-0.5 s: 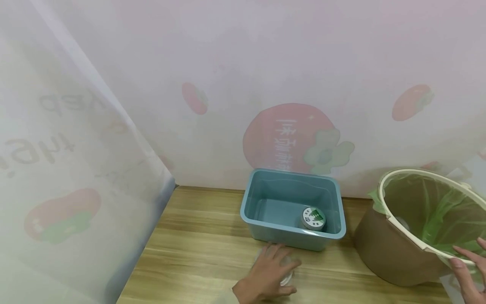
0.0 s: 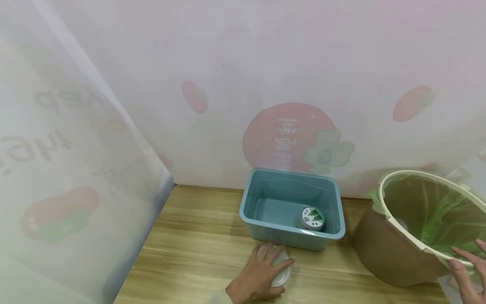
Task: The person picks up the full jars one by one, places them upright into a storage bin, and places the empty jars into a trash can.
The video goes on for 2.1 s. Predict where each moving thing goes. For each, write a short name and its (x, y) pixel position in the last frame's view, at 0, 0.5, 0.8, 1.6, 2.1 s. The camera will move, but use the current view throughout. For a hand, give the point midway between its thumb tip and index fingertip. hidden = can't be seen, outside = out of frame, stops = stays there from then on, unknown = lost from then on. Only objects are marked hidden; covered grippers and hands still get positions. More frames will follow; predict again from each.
clear plastic jar with translucent white lid: (273, 266) (287, 272) (303, 273) (355, 251) (399, 228)
left hand: (280, 271) (293, 276) (309, 277) (363, 257) (406, 237)

